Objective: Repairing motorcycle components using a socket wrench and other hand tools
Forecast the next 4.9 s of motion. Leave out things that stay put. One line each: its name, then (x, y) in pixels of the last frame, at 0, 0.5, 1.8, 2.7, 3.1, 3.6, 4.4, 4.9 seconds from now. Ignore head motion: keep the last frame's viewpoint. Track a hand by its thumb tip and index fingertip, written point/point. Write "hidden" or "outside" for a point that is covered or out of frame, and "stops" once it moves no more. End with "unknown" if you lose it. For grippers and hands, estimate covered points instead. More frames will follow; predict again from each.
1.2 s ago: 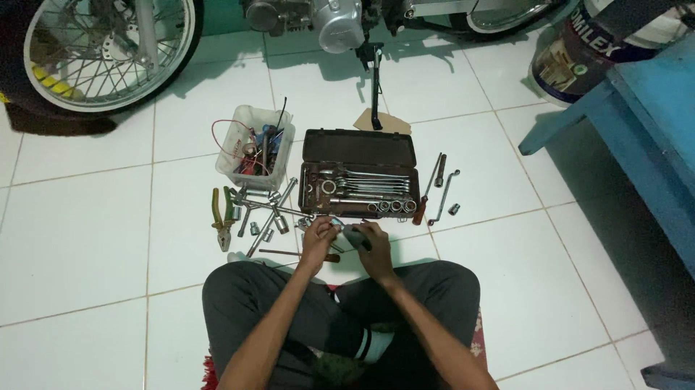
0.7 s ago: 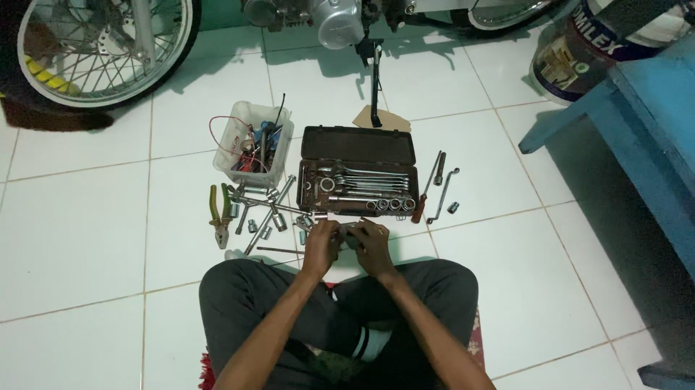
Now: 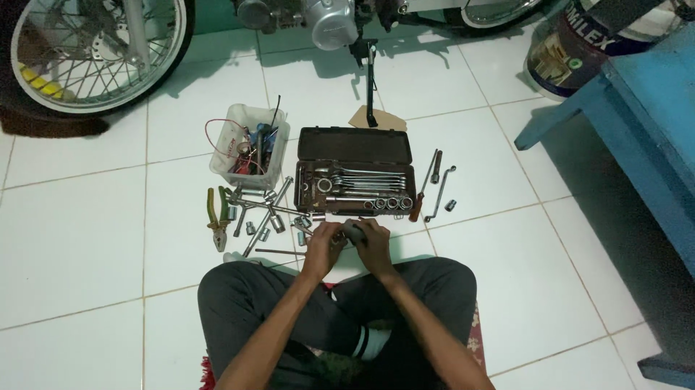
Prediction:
left hand: (345, 241)/(345, 227) (339, 228)/(338, 218) (341, 230)/(336, 214) (336, 231)/(334, 221) (336, 228)/(334, 221) (334, 229)/(333, 223) (342, 230)/(338, 219) (332, 226)/(325, 214)
right hand: (356, 234)/(351, 223) (355, 235)/(353, 220) (350, 239)/(345, 225) (347, 238)/(346, 223) (350, 240)/(349, 223) (345, 243)/(345, 227) (359, 231)/(360, 215) (359, 239)/(357, 230)

